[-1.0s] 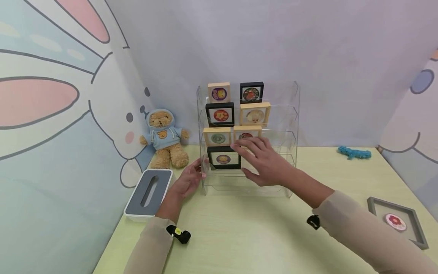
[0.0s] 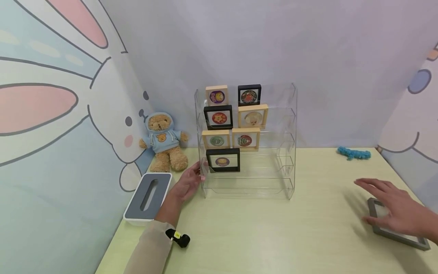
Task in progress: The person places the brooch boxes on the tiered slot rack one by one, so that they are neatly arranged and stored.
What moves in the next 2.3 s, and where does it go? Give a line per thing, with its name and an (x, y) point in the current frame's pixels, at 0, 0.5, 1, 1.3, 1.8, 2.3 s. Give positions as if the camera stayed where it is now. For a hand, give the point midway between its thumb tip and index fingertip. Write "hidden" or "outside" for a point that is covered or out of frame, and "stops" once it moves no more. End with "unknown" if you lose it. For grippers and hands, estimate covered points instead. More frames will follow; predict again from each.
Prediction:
gray brooch box with red flower badge: (397, 224) (397, 223) (387, 214) (382, 209) (346, 175) (295, 155)
right hand: (362, 200) (396, 219) unknown

